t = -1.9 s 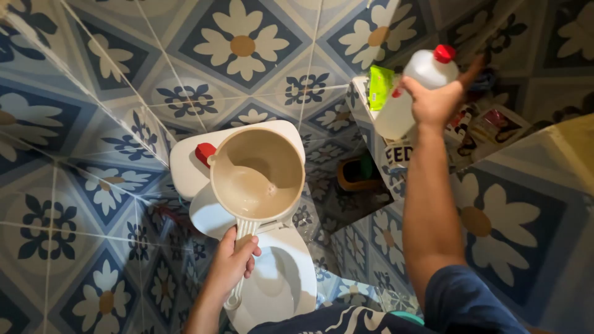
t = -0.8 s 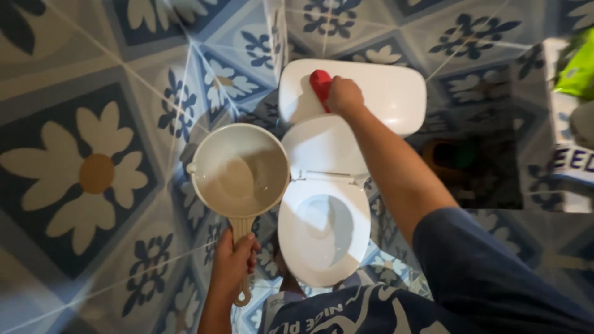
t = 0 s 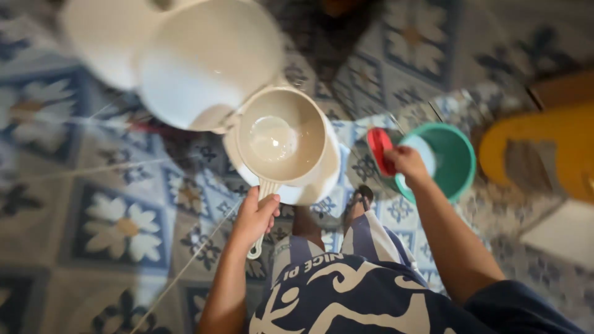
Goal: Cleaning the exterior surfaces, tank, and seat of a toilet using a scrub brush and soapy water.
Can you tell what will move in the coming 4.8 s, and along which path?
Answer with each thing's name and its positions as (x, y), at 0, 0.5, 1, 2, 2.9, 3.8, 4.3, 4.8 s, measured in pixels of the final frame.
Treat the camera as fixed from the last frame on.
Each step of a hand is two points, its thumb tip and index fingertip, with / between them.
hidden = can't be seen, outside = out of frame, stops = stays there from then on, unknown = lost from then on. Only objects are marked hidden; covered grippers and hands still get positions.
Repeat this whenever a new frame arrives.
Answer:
beige plastic water dipper: (280, 137) (404, 173) (400, 173) (436, 175) (264, 214) (47, 246) outside outside
red scrub brush: (381, 151) (444, 235) (453, 245) (506, 230) (248, 222) (112, 61) (120, 29) outside
white toilet seat lid: (206, 63) (206, 63) (206, 63) (206, 63) (206, 63) (200, 91) (224, 180) (224, 180)
left hand: (278, 197)/(273, 196) (377, 204)/(377, 197) (383, 190)/(379, 187) (406, 220)/(400, 205) (277, 289)/(266, 276) (164, 275)/(163, 286) (128, 237)/(135, 239) (127, 141)/(135, 146)
right hand: (388, 150)/(386, 151) (446, 237)/(442, 236) (453, 250)/(450, 249) (501, 238)/(498, 230) (269, 212)/(269, 201) (145, 38)/(134, 28) (160, 23)/(168, 22) outside

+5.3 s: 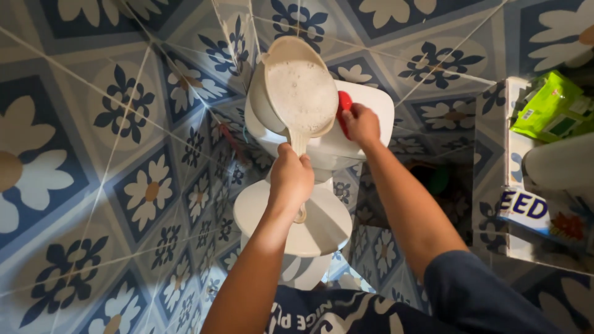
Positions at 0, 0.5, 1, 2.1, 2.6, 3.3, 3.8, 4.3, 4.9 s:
beige plastic water dipper: (294, 91) (283, 88) (234, 135) (216, 140) (218, 130) (247, 124) (313, 108) (318, 108) (271, 130)
red scrub brush: (345, 113) (330, 122) (364, 107) (273, 87) (302, 105) (351, 123) (356, 127) (373, 115) (385, 125)
left hand: (306, 155)/(292, 154) (296, 151)/(298, 155) (234, 198)/(227, 204) (211, 196)/(204, 200) (211, 187)/(205, 191) (235, 185)/(230, 189) (289, 171)/(281, 165) (310, 172)/(305, 175) (269, 199)/(259, 201)
right hand: (340, 115)/(342, 113) (329, 118)/(332, 116) (362, 106)/(365, 104) (275, 88)/(280, 88) (304, 118)/(308, 112) (351, 132)/(354, 132) (353, 135)/(361, 129) (376, 114)/(382, 111) (389, 118)/(391, 117)

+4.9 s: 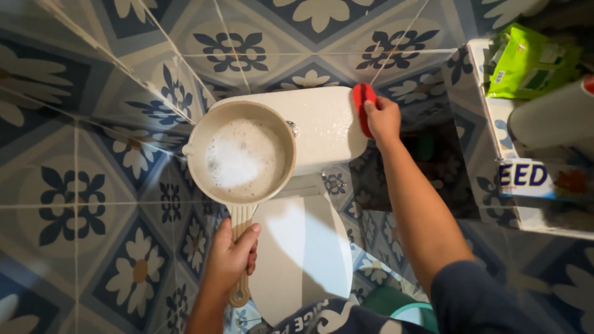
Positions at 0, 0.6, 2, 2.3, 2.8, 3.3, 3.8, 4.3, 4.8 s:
beige plastic water dipper: (241, 153) (236, 172) (187, 199) (190, 198) (225, 170) (254, 152) (228, 160) (196, 203) (195, 221)
red scrub brush: (365, 109) (363, 102) (297, 157) (257, 160) (292, 165) (313, 169) (319, 174) (310, 165) (276, 161)
left hand: (258, 228)/(249, 231) (243, 245)/(236, 250) (187, 265)/(183, 266) (186, 264)/(186, 262) (209, 245)/(206, 244) (247, 227)/(238, 223) (236, 231)/(234, 234) (210, 266)/(205, 271) (204, 282)/(200, 288)
right hand: (367, 101)/(370, 99) (364, 95)/(366, 92) (295, 168)/(293, 157) (263, 170)/(263, 163) (286, 178)/(285, 173) (304, 186)/(307, 185) (321, 183)/(327, 184) (309, 177)/(312, 179) (281, 175)/(282, 174)

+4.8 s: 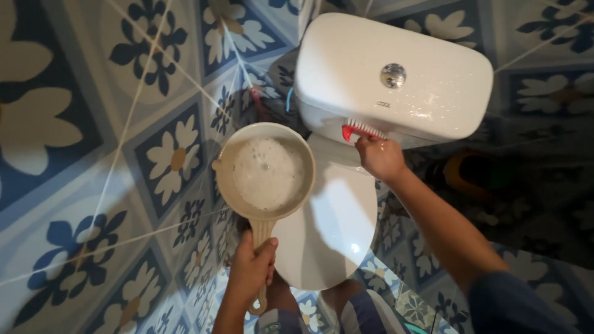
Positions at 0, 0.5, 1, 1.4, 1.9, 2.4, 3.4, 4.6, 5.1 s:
beige plastic water dipper: (265, 173) (266, 171) (268, 169) (262, 167) (261, 166) (290, 181) (324, 202) stops
red scrub brush: (362, 132) (337, 125) (319, 118) (307, 109) (301, 94) (301, 158) (335, 146) (325, 152) (393, 151)
left hand: (275, 240)/(267, 245) (269, 234)/(262, 236) (265, 230)/(258, 233) (260, 227)/(253, 231) (259, 225)/(252, 227) (275, 231)/(268, 228) (260, 214)/(249, 195) (274, 170)/(269, 151) (383, 124)/(416, 95)
right hand: (363, 148)/(363, 148) (332, 137)/(337, 132) (313, 134)/(319, 131) (297, 124)/(306, 128) (291, 106)/(296, 103) (310, 170)/(318, 168) (342, 154)/(343, 155) (318, 158)/(321, 159) (386, 159)/(397, 154)

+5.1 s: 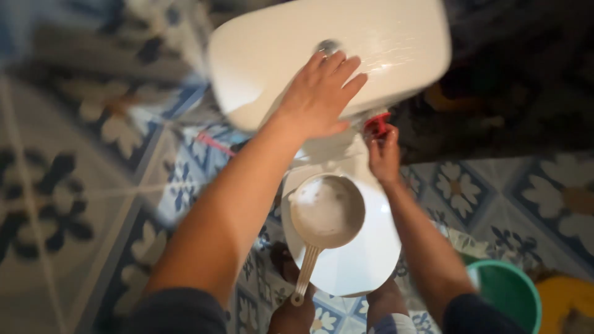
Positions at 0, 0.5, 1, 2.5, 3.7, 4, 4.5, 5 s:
red scrub brush: (376, 126) (403, 115) (365, 139) (438, 76) (381, 141) (324, 155) (302, 161) (276, 167)
left hand: (346, 119)/(364, 74) (351, 131)/(383, 86) (354, 130)/(381, 88) (380, 126)/(387, 62) (375, 114)/(385, 54) (370, 114)/(380, 50) (379, 106)/(386, 41) (281, 112)/(269, 78)
right hand: (373, 138)/(382, 127) (405, 111)/(410, 105) (381, 129)/(376, 121) (439, 79)/(435, 71) (386, 119)/(382, 125) (370, 113)/(358, 110) (329, 128)/(320, 128) (267, 178)/(270, 170)

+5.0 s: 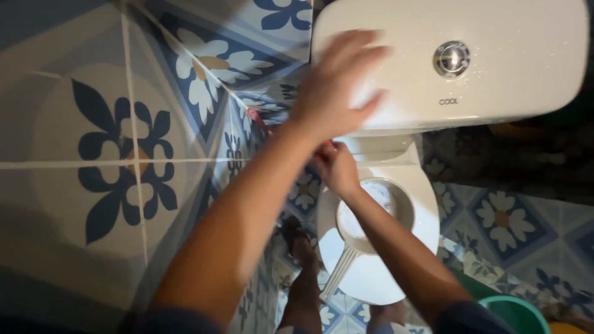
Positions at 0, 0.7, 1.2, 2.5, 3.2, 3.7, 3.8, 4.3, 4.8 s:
beige plastic water dipper: (373, 216) (373, 216) (377, 226) (325, 257) (319, 258) (320, 253) (320, 254) (319, 263) (320, 264)
red scrub brush: (326, 148) (308, 147) (368, 215) (321, 168) (312, 167) (338, 158) (307, 165) (376, 158) (373, 164)
left hand: (380, 94)/(385, 50) (283, 201)/(267, 185) (353, 244)/(351, 255) (305, 275)/(311, 288) (300, 273)/(301, 278) (298, 270)/(296, 276) (299, 270)/(299, 277) (298, 277)/(300, 283) (296, 279)/(297, 289)
right hand: (315, 158)/(318, 150) (313, 165)/(307, 157) (381, 233)/(374, 205) (321, 173)/(325, 163) (302, 188)/(304, 168) (339, 173)/(345, 155) (305, 176)/(308, 157) (367, 166)/(378, 151) (369, 171)/(377, 156)

